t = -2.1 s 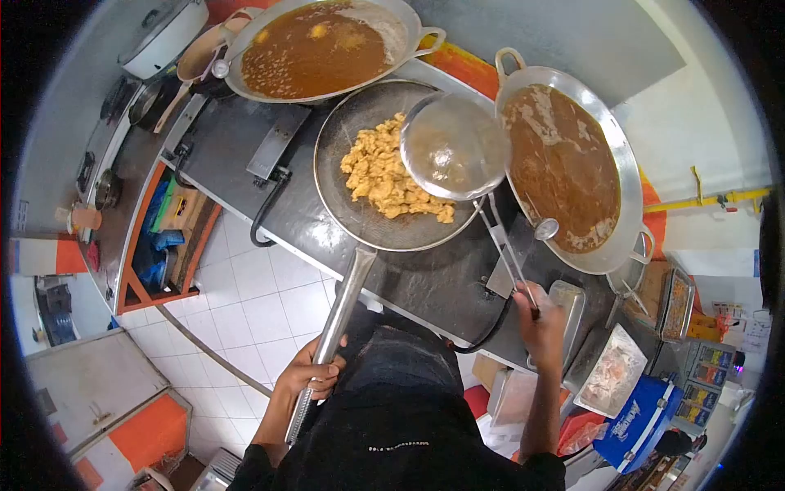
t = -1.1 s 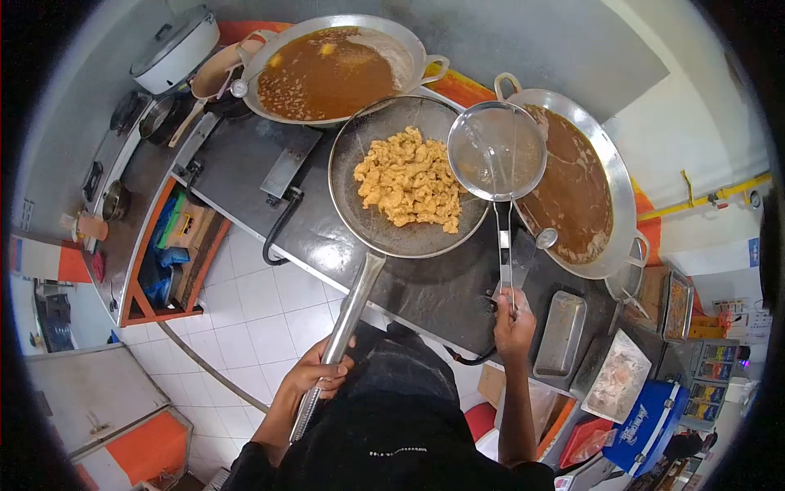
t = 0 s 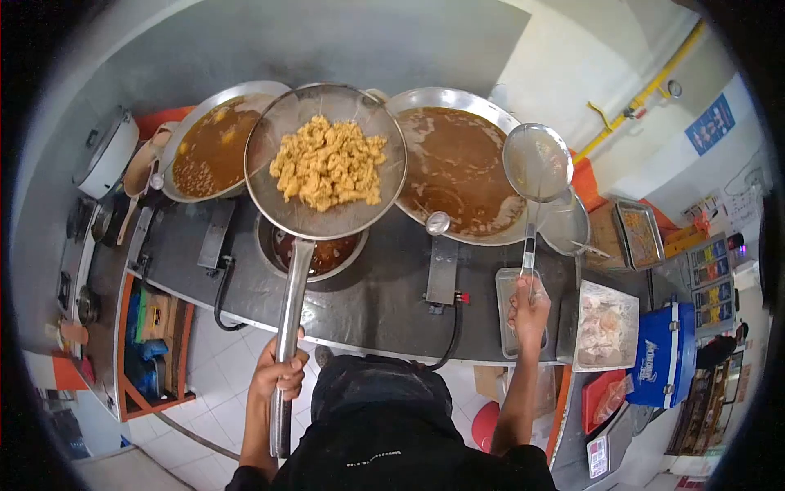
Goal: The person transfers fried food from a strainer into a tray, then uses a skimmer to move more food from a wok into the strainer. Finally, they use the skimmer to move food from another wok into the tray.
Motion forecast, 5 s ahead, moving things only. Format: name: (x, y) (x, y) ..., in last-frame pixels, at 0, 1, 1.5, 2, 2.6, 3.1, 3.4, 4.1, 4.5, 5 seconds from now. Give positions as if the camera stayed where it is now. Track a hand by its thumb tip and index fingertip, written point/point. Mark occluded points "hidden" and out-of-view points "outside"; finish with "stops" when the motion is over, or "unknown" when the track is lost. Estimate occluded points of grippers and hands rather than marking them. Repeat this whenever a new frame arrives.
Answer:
large long-handled mesh strainer: (325, 162) (446, 115) (450, 89) (309, 182) (313, 242) (311, 231) stops
small wire-handled mesh skimmer: (537, 162) (555, 176) (554, 180) (547, 188) (545, 152) (469, 179) (451, 157) (485, 161) (502, 159) (482, 150)
heap of golden fried food pieces: (326, 163) (464, 152) hidden hidden hidden hidden hidden hidden hidden hidden
left hand: (299, 366)/(302, 333) (403, 224)/(402, 210) (377, 229)/(377, 205) (272, 366)/(277, 342) (282, 373)/(290, 360) (270, 334)/(305, 335) (284, 351)/(301, 350) (281, 393)/(294, 393) (288, 389)/(294, 388) (275, 373)/(277, 372)
right hand: (522, 280)/(519, 281) (540, 291)/(536, 292) (535, 296)/(532, 296) (525, 301)/(521, 305) (568, 229)/(570, 232) (489, 220)/(494, 227) (478, 202)/(480, 207) (524, 220)/(525, 224) (554, 232)/(561, 233) (531, 233)/(537, 231)

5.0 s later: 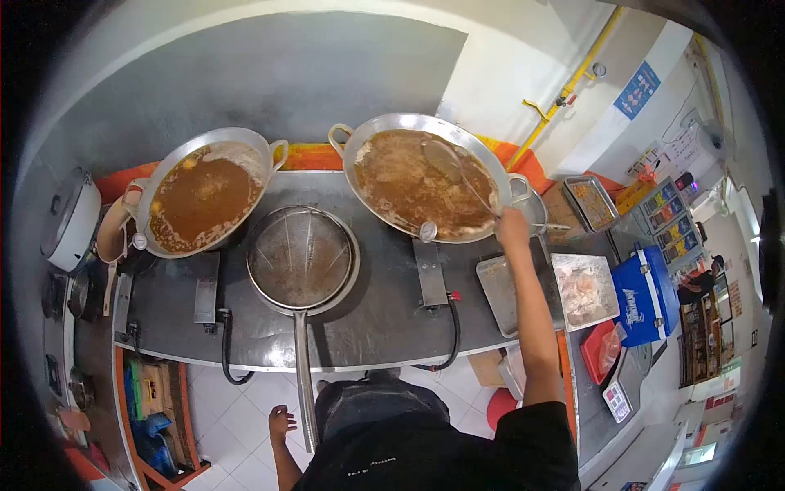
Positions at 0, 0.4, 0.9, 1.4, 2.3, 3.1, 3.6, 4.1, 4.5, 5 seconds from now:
small wire-handled mesh skimmer: (443, 160) (449, 170) (462, 164) (255, 134) (169, 192) (175, 176) (150, 208) (166, 210) (172, 205) (186, 217)
left hand: (285, 408)/(285, 407) (290, 425)/(289, 423) (278, 424)/(277, 420) (276, 434)/(276, 432) (275, 454)/(278, 453) (278, 450)/(281, 449) (270, 444)/(273, 442) (280, 456)/(282, 455) (272, 453)/(273, 452) (320, 481)/(319, 478)
right hand: (495, 218)/(499, 216) (506, 239)/(509, 234) (483, 236)/(484, 239) (314, 196)/(320, 200) (215, 208)/(216, 212) (215, 202)/(219, 206) (191, 229)/(194, 232) (216, 222)/(218, 226) (216, 224)/(220, 228) (229, 229)/(238, 232)

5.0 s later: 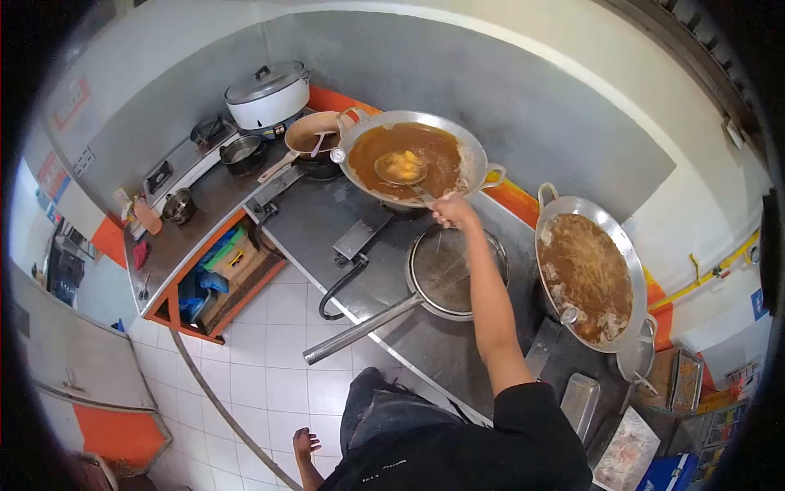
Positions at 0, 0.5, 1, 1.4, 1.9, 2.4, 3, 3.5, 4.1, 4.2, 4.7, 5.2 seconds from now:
small wire-handled mesh skimmer: (401, 168) (417, 171) (445, 135) (567, 170) (642, 288) (609, 299) (587, 255) (596, 263) (606, 276) (616, 284) (626, 277) (608, 273)
left hand: (306, 430)/(307, 428) (315, 443)/(317, 441) (322, 451)/(322, 447) (314, 421)/(316, 420) (322, 379)/(323, 380) (315, 392)/(318, 391) (359, 406)/(359, 405) (357, 407)/(358, 407) (357, 404)/(358, 403) (351, 401)/(354, 400) (354, 387)/(354, 387) (343, 387)/(344, 385)
right hand: (429, 204)/(435, 210) (435, 218)/(435, 219) (491, 198)/(491, 198) (581, 250)/(580, 249) (637, 349)/(640, 346) (598, 334)/(600, 335) (597, 291)/(595, 295) (619, 325)/(620, 322) (621, 346)/(624, 339) (624, 356)/(627, 349) (624, 361)/(629, 351) (611, 355)/(614, 346)

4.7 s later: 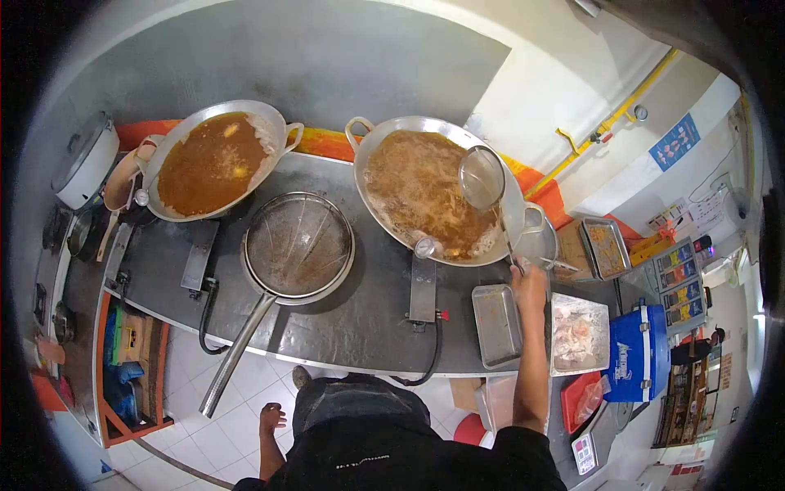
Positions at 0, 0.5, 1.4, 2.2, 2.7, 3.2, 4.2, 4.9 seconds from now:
small wire-handled mesh skimmer: (482, 178) (458, 183) (504, 164) (296, 248) stops
left hand: (276, 404)/(278, 404) (269, 408)/(270, 406) (274, 424)/(279, 424) (274, 408)/(273, 403) (272, 421)/(269, 413) (267, 400)/(267, 397) (266, 408)/(265, 403) (302, 371)/(303, 367)
right hand: (515, 268)/(516, 256) (495, 268)/(495, 257) (527, 236)/(528, 232) (338, 313)/(325, 328) (412, 325)/(414, 329) (415, 327)/(422, 332) stops

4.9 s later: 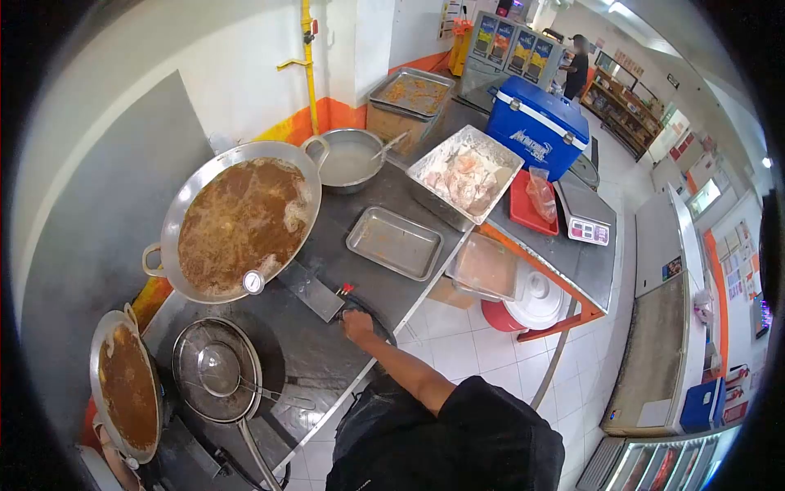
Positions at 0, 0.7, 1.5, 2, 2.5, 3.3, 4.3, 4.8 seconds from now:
left hand: (327, 433)/(325, 429) (330, 461)/(330, 459) (347, 473)/(347, 471) (344, 474)/(346, 472) stops
right hand: (340, 322)/(348, 320) (340, 324)/(350, 320) (341, 323)/(350, 319) (337, 326)/(351, 317) (339, 325)/(352, 316) (341, 315)/(345, 326) (338, 318)/(344, 330) (279, 401)/(278, 398)

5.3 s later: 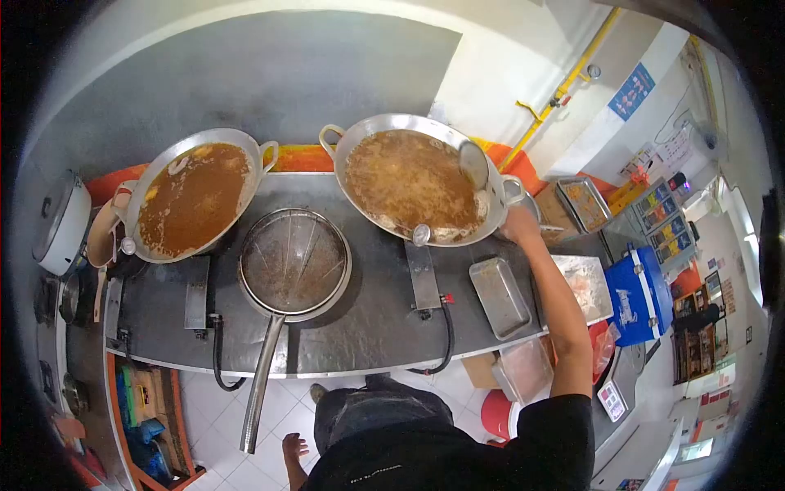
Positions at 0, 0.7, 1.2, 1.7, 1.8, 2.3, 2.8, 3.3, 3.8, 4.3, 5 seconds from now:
small wire-handled mesh skimmer: (473, 164) (390, 185) (395, 167) (420, 153) (426, 147) (298, 241) (442, 154) (387, 198) (399, 169) (431, 141) (297, 265)
left hand: (297, 433)/(297, 433) (307, 420)/(309, 418) (313, 436)/(313, 433) (303, 434)/(305, 431) (292, 432)/(301, 432) (276, 429)/(278, 429) (273, 439)/(279, 438) (290, 435)/(293, 433) (294, 435)/(300, 434) (300, 438)/(304, 434) (260, 429)/(263, 428)
right hand: (505, 221)/(510, 219) (441, 227)/(448, 228) (451, 220)/(453, 223) (476, 237)/(475, 227) (472, 237)/(471, 226) (360, 337)/(357, 330) (480, 237)/(483, 235) (450, 233)/(448, 239) (460, 222)/(460, 228) (478, 229)/(479, 229) (376, 336)/(371, 333)

